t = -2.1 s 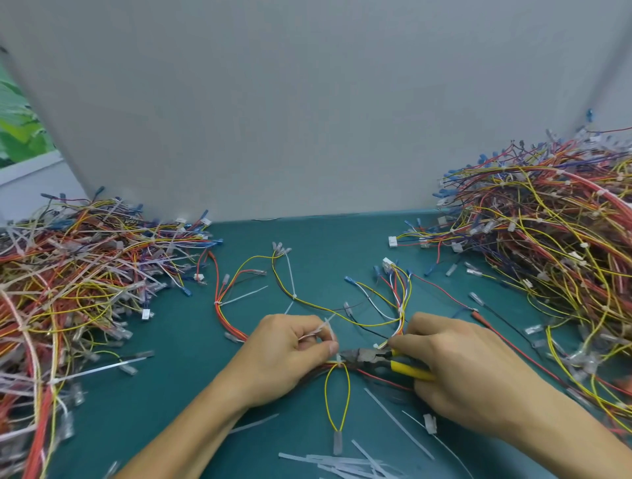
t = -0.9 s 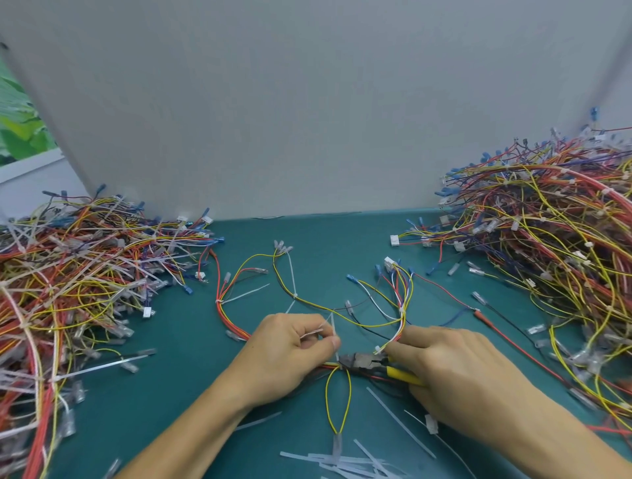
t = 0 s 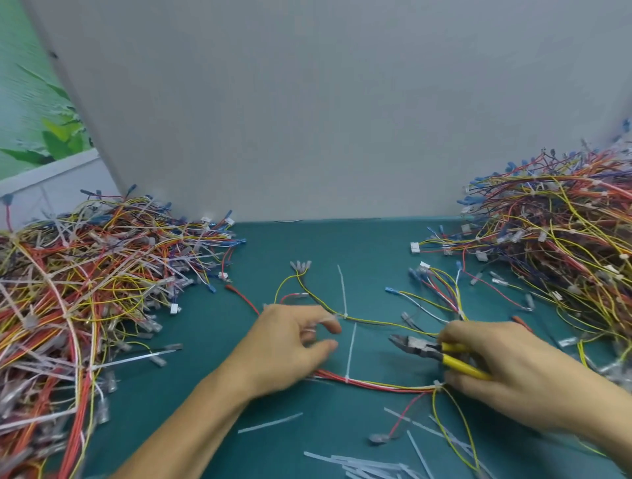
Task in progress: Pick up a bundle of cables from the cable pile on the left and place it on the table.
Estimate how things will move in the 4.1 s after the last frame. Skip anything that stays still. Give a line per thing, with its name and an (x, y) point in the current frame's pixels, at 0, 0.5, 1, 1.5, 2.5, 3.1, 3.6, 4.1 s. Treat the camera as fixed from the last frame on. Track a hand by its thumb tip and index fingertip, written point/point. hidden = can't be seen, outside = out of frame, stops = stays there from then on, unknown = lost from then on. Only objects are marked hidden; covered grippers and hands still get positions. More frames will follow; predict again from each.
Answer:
yellow-handled cutting pliers: (439, 356) (404, 364) (369, 349) (370, 347) (386, 369) (380, 370) (380, 370) (382, 350)
multicolored cable bundle: (395, 387) (381, 385) (365, 371) (358, 369) (346, 372) (331, 369) (331, 370) (361, 375)
bunch of white zip tie offcuts: (290, 320) (326, 370) (328, 353) (329, 337) (315, 328) (314, 327) (315, 328) (288, 285)
left hand: (331, 339)/(336, 335) (325, 367)/(337, 366) (332, 356)/(338, 357) (344, 371)/(341, 360) (341, 343)/(330, 352) (338, 342)/(330, 351) (339, 342)/(332, 351) (306, 294)/(299, 307)
right hand: (439, 376)/(444, 360) (419, 374)/(434, 365) (379, 370)/(377, 355) (374, 368)/(374, 354) (398, 369)/(410, 365) (399, 369)/(398, 362) (404, 366)/(404, 362) (385, 351)/(394, 345)

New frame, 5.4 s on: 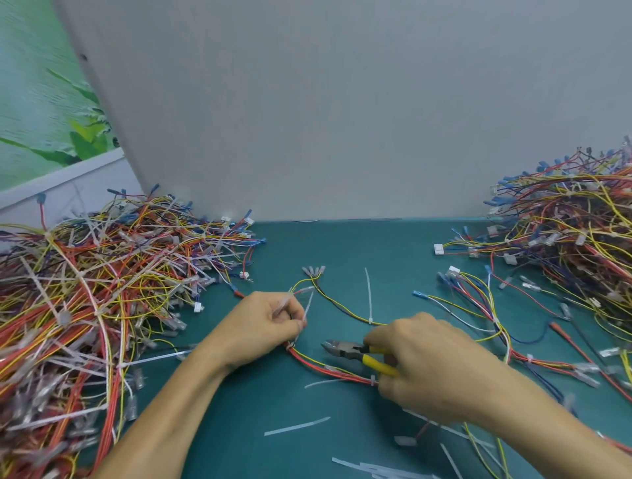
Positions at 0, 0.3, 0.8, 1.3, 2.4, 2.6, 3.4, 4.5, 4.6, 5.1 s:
yellow-handled cutting pliers: (363, 357) (331, 355) (334, 353) (333, 356) (344, 355) (341, 357) (334, 363) stops
multicolored cable bundle: (351, 377) (329, 370) (328, 368) (328, 367) (336, 371) (336, 373) (333, 373) (328, 371) stops
bunch of white zip tie offcuts: (286, 301) (280, 302) (278, 301) (278, 300) (282, 314) (280, 316) (278, 316) (280, 307) (282, 306) (282, 299)
left hand: (300, 323)/(299, 327) (303, 316)/(299, 323) (305, 316)/(299, 321) (303, 314)/(299, 319) (285, 358)/(291, 341) (289, 353)/(288, 345) (293, 353)/(286, 345) (301, 334)/(304, 333) (305, 331)/(305, 331) (300, 322)/(293, 328)
right hand: (376, 361)/(388, 352) (349, 363)/(357, 356) (351, 361)/(363, 356) (351, 365)/(355, 357) (364, 364)/(369, 358) (360, 365)/(367, 359) (352, 370)/(362, 367) (360, 362)/(356, 362) (359, 363)/(355, 363) (353, 361)/(356, 364)

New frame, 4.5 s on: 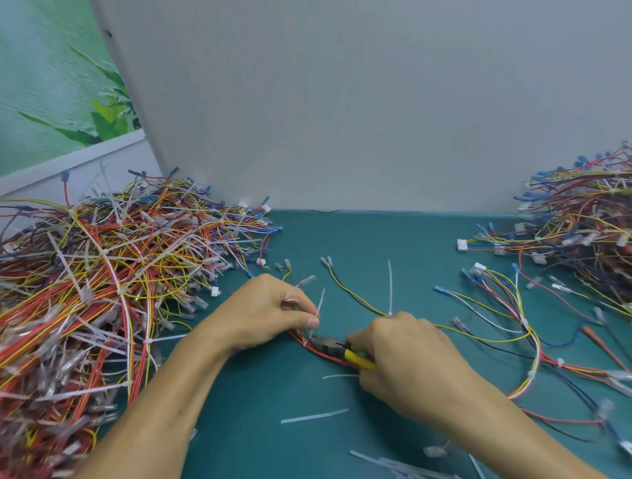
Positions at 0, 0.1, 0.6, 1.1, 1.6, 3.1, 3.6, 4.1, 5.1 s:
yellow-handled cutting pliers: (347, 354) (346, 353) (347, 356) (456, 327) (439, 314) (421, 322) (421, 322) (419, 322) (501, 297)
multicolored cable bundle: (341, 361) (341, 361) (337, 362) (435, 395) (435, 395) (433, 394) (434, 394) (431, 395) (466, 401)
bunch of white zip tie offcuts: (294, 294) (297, 294) (296, 286) (300, 272) (370, 286) (363, 286) (364, 285) (362, 284) (468, 414)
left hand: (315, 323)/(318, 323) (319, 320)/(319, 320) (314, 310)/(307, 317) (318, 273)/(322, 268) (392, 296)/(394, 284) (385, 292)/(386, 301) (385, 292)/(387, 299) (383, 291)/(381, 300) (463, 421)/(452, 419)
right hand: (375, 354)/(371, 354) (374, 355)/(370, 356) (368, 353)/(371, 356) (477, 341)/(471, 326) (447, 317)/(451, 308) (439, 331)/(452, 332) (440, 327)/(458, 326) (437, 328)/(455, 326) (496, 327)/(520, 319)

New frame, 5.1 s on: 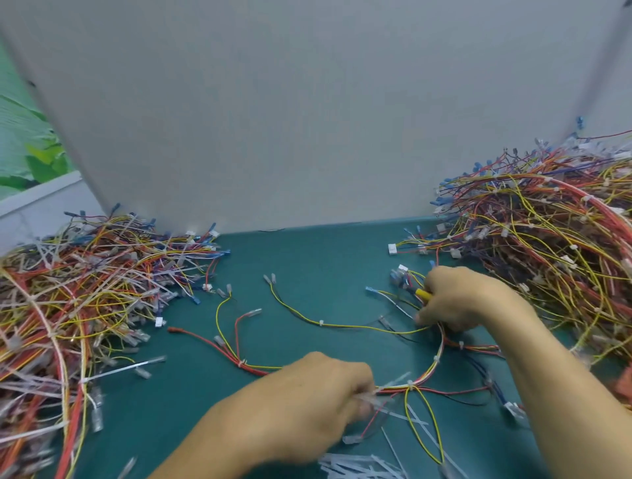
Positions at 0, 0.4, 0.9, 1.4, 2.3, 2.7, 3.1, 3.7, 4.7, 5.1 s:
yellow-handled cutting pliers: (421, 291) (422, 257) (480, 206) (446, 196) (424, 214) (427, 218) (421, 240) (426, 198) (388, 293) (424, 210)
multicolored cable bundle: (400, 389) (379, 362) (365, 259) (374, 318) (350, 313) (354, 297) (375, 247) (366, 273) (347, 344) (353, 303)
bunch of white zip tie offcuts: (380, 397) (363, 424) hidden hidden hidden hidden hidden hidden hidden hidden
left hand: (375, 404)/(368, 404) (375, 438)/(366, 411) (290, 285)/(302, 302) (302, 239)/(316, 233) (298, 238)/(308, 225) (307, 236)/(310, 236) (369, 272)/(377, 242) (311, 247)/(303, 225) (267, 260)/(269, 255) (279, 253)/(289, 252)
right hand: (419, 319)/(437, 309) (422, 279)/(421, 275) (446, 205)/(457, 212) (412, 215)/(420, 212) (393, 229)/(393, 225) (393, 235)/(392, 225) (385, 226)/(402, 218) (395, 216)/(393, 211) (379, 299)/(399, 292) (419, 217)/(424, 223)

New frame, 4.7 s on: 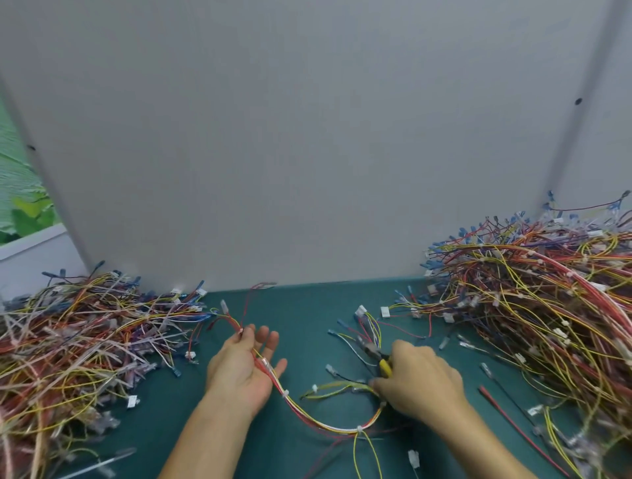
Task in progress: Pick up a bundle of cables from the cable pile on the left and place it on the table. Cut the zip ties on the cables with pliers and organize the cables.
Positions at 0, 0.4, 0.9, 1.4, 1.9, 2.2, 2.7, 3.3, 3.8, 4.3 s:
yellow-handled cutting pliers: (383, 364) (417, 282) outside (560, 155) (502, 236) (359, 410) (363, 415) (359, 413) (359, 414) (366, 393)
multicolored cable bundle: (341, 429) (348, 383) (486, 279) (620, 285) (590, 365) hidden hidden hidden hidden hidden
multicolored cable bundle: hidden hidden hidden hidden hidden hidden hidden (110, 340) (224, 338) (255, 335)
left hand: (256, 327)/(258, 323) (269, 322)/(280, 322) (284, 384)/(287, 398) (296, 406)/(298, 385) (296, 411)/(299, 391) (283, 398)/(285, 382) (202, 339)/(210, 327) (132, 329)/(136, 322) (216, 328)/(217, 327) (259, 318)/(263, 326)
right hand: (373, 371)/(394, 363) (412, 289)/(418, 296) outside (600, 149)/(598, 142) (490, 248)/(505, 228) (339, 413)/(358, 394) (339, 413)/(352, 392) (336, 410)/(343, 382) (337, 410)/(341, 386) (344, 394)/(353, 392)

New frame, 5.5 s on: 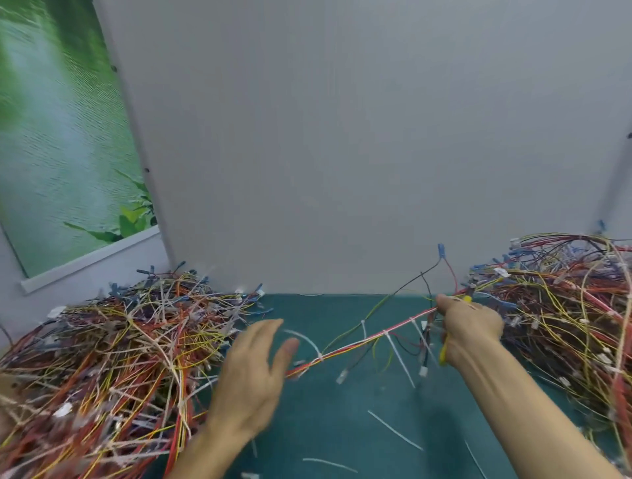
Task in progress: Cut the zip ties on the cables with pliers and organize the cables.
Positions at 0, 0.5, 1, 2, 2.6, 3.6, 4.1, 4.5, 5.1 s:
yellow-handled cutting pliers: (454, 321) (501, 303) (577, 232) (510, 250) (480, 328) (468, 352) (426, 390) (439, 386) (442, 377)
multicolored cable bundle: (365, 341) (364, 340) (433, 339) (394, 299) (390, 401) (406, 432) (390, 477) (377, 462) (369, 451)
left hand: (294, 334)/(282, 318) (194, 356)/(195, 347) (263, 353)/(264, 334) (275, 282)/(284, 280) (292, 341)/(295, 329) (384, 343)/(388, 341) (363, 348)/(368, 331) (278, 367)/(252, 380) (278, 360)/(270, 336)
right hand: (431, 292)/(444, 304) (470, 275)/(484, 283) (522, 232)/(545, 239) (471, 234)/(477, 239) (452, 332)/(451, 336) (465, 361)/(472, 356) (439, 394)/(440, 394) (447, 391)/(454, 390) (438, 394)/(451, 404)

